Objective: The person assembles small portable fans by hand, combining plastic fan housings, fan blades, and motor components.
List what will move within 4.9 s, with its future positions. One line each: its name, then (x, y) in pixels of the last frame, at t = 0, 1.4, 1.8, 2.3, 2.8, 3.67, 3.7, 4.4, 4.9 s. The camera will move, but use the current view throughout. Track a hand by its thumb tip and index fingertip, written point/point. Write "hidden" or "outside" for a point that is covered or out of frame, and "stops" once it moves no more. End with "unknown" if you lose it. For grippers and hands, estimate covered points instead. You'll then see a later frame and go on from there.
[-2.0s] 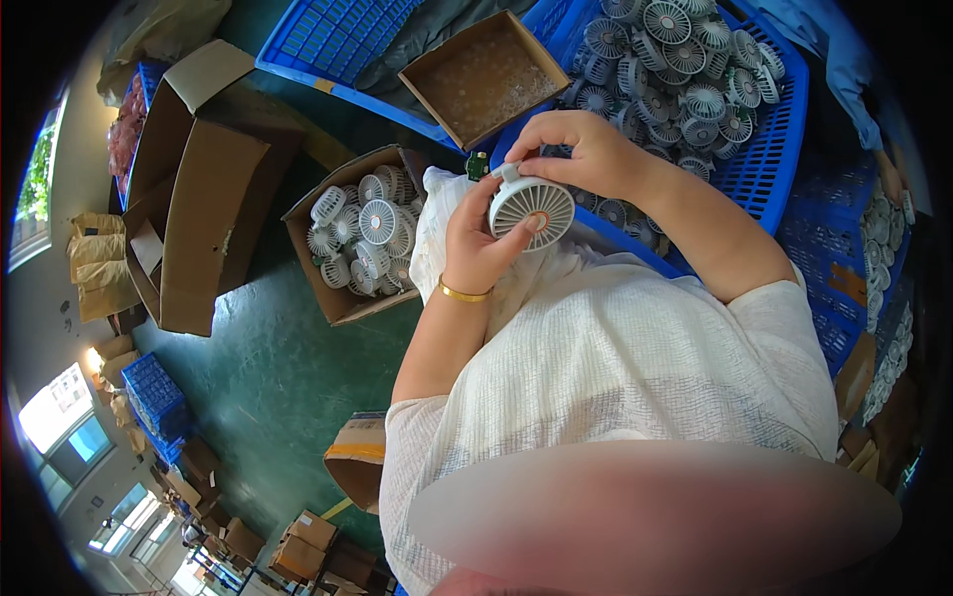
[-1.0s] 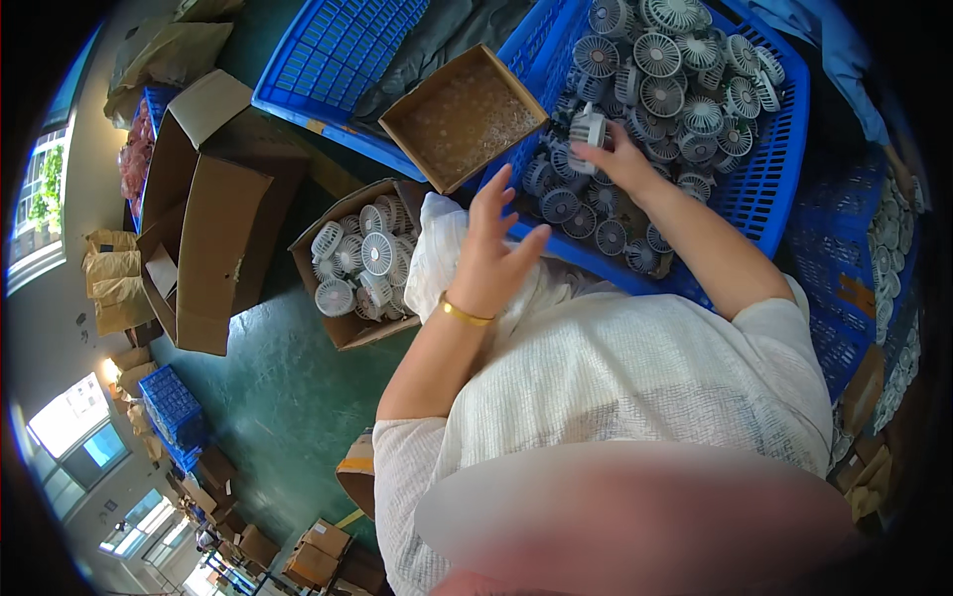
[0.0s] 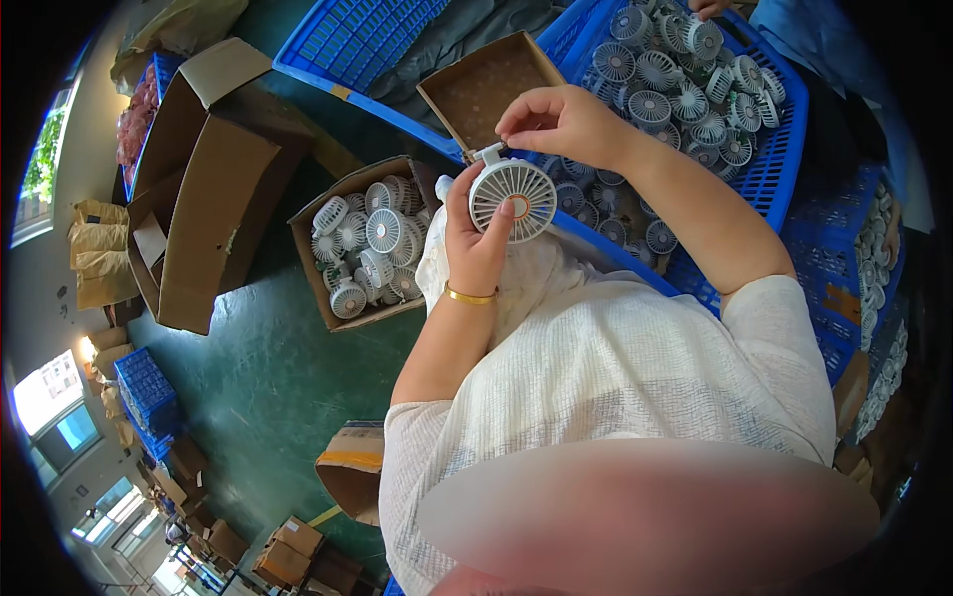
white mini fan head: (512, 200) (336, 225) (368, 195) stops
white mini fan head: hidden hidden (574, 155) (612, 261) (521, 219) (569, 218) (570, 220) (569, 225) (564, 231)
left hand: (509, 203)/(480, 168) (339, 233)/(319, 227) (437, 208)/(409, 175) (613, 264)/(560, 173) (512, 210)/(470, 174) (565, 237)/(531, 180) (566, 237)/(532, 181) (565, 242)/(536, 187) (557, 250)/(532, 195)
right hand: (513, 142)/(504, 133) (593, 144)/(592, 140) (569, 177)/(588, 144) (630, 209)/(588, 221) (513, 81)/(503, 77) (561, 173)/(548, 165) (561, 173)/(549, 165) (562, 183)/(551, 173) (553, 201)/(538, 188)

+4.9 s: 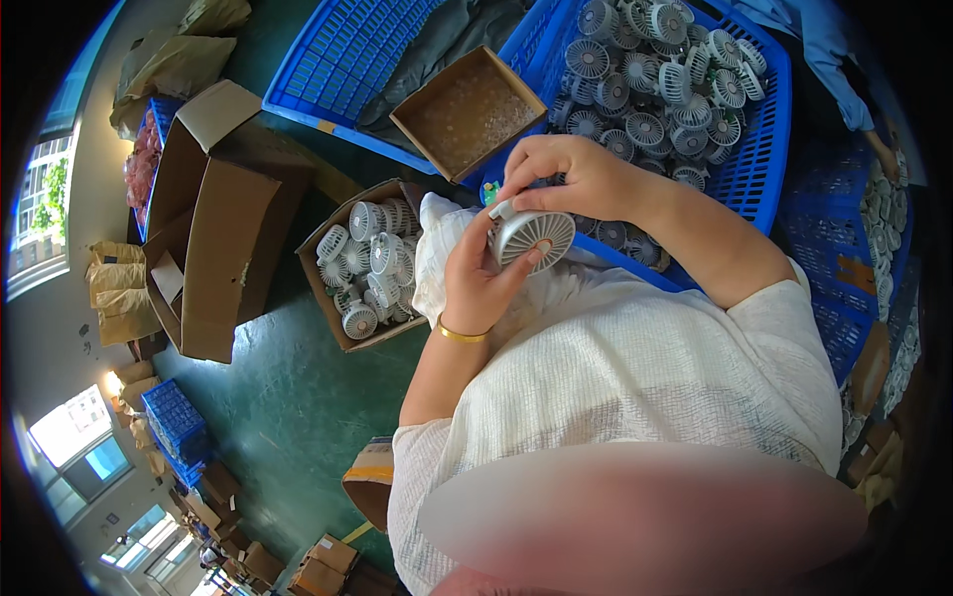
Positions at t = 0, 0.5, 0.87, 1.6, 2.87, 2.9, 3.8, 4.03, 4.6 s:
white mini fan head: (533, 238) (333, 252) (340, 263) (353, 283) stops
white mini fan head: hidden hidden (596, 193) (554, 231) (540, 216) (540, 217) (545, 220) stops
left hand: (539, 256)/(508, 206) (320, 266)/(301, 279) (424, 203)/(396, 175) (563, 242)/(528, 176) (559, 228)/(508, 185) (559, 228)/(509, 185) (559, 233)/(518, 184) (561, 235)/(520, 187) (562, 240)/(525, 186)
right hand: (525, 209)/(510, 199) (578, 190)/(592, 173) (593, 192)/(602, 171) (566, 210)/(548, 175) (533, 178)/(525, 170) (533, 177)/(526, 170) (541, 181)/(532, 176) (540, 184)/(528, 176) (547, 190)/(530, 183)

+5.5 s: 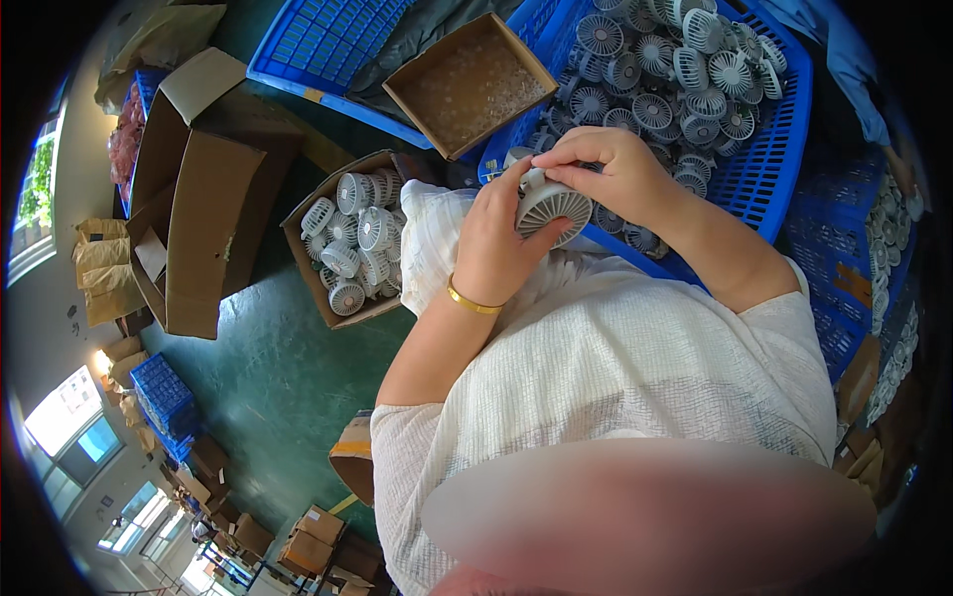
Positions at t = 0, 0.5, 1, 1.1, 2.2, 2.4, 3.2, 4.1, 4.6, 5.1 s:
white mini fan head: (551, 210) (556, 213) (522, 228) (517, 231) (477, 299) (471, 313) (455, 305) (340, 243) stops
white mini fan head: hidden hidden (542, 186) (535, 191) (590, 287) (609, 280) (622, 282) (575, 241) (477, 206) (497, 210)
left hand: (562, 228)/(530, 162) (569, 232)/(531, 164) (512, 238)/(488, 159) (494, 236)/(483, 158) (380, 313)/(471, 208) (407, 322)/(460, 215) (382, 281)/(445, 231) (401, 237)/(378, 203) (483, 227)/(441, 174) (488, 218)/(460, 171)
right hand: (554, 175)/(542, 166) (558, 178)/(547, 167) (576, 208)/(530, 151) (569, 229)/(521, 166) (612, 305)/(594, 265) (623, 310)/(617, 261) (647, 304)/(630, 263) (598, 243)/(578, 209) (509, 242)/(488, 200) (483, 79)/(482, 78)

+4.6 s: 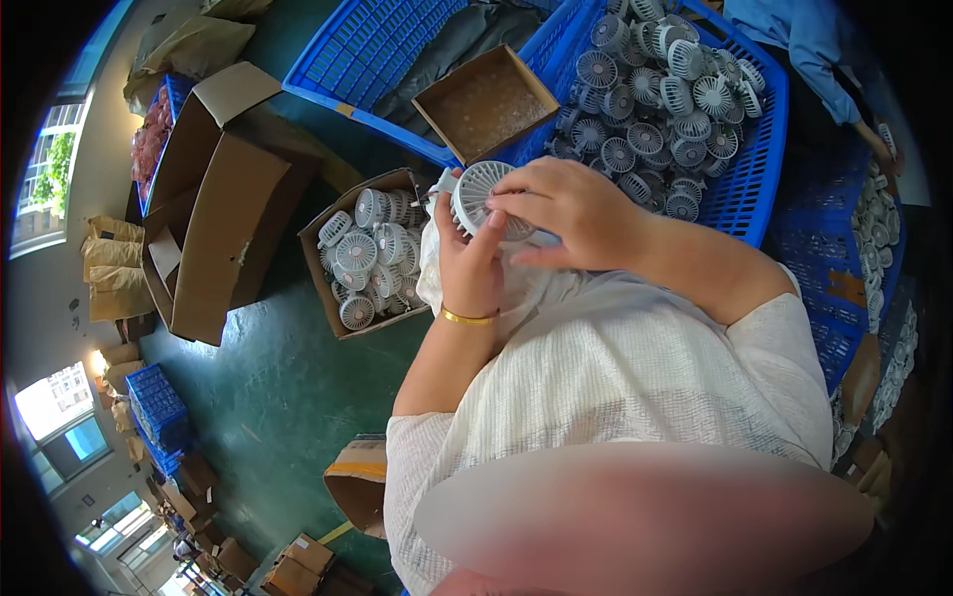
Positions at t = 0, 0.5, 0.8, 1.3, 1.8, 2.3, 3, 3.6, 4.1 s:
white mini fan head: (491, 201) (508, 211) (515, 216) (524, 221) (527, 222) (531, 231) (480, 235) hidden hidden
left hand: (497, 219)/(459, 177) (500, 215)/(475, 178) (514, 221)/(488, 180) (526, 228)/(499, 183) (528, 230)/(503, 185) (533, 239)/(509, 195) (468, 246)/(436, 208) (366, 233)/(341, 220) (580, 213)/(558, 181)
right hand: (520, 233)/(502, 192) (495, 105)/(494, 104) (511, 151)/(500, 146) (528, 174)/(515, 164) (528, 176)/(515, 169) (530, 185)/(517, 177) (561, 166)/(545, 151) (637, 196)/(642, 188) (613, 213)/(616, 176)

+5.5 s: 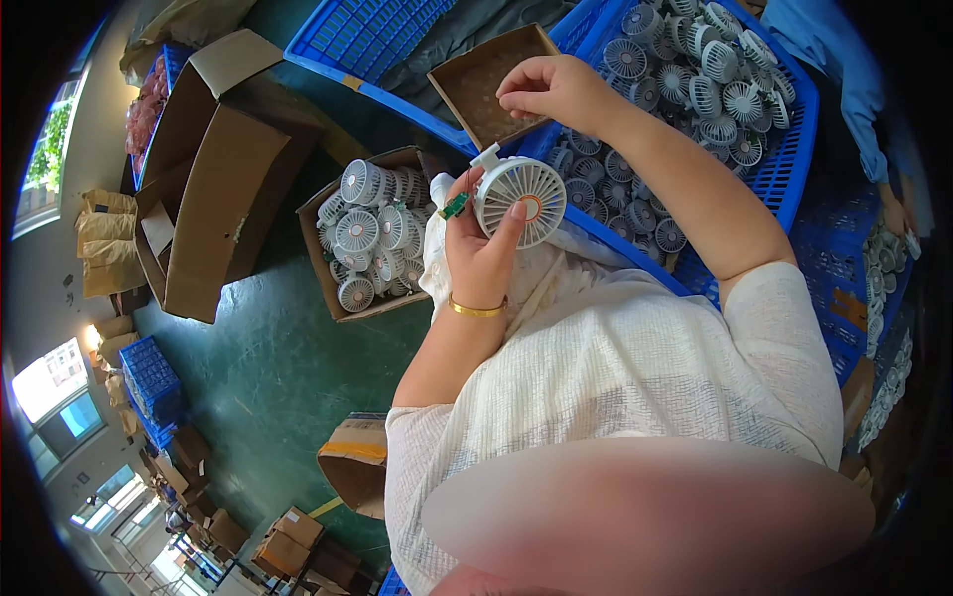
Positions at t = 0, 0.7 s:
left hand: (521, 207)/(477, 168) (540, 222)/(501, 174)
right hand: (508, 105)/(504, 100) (544, 160)/(531, 153)

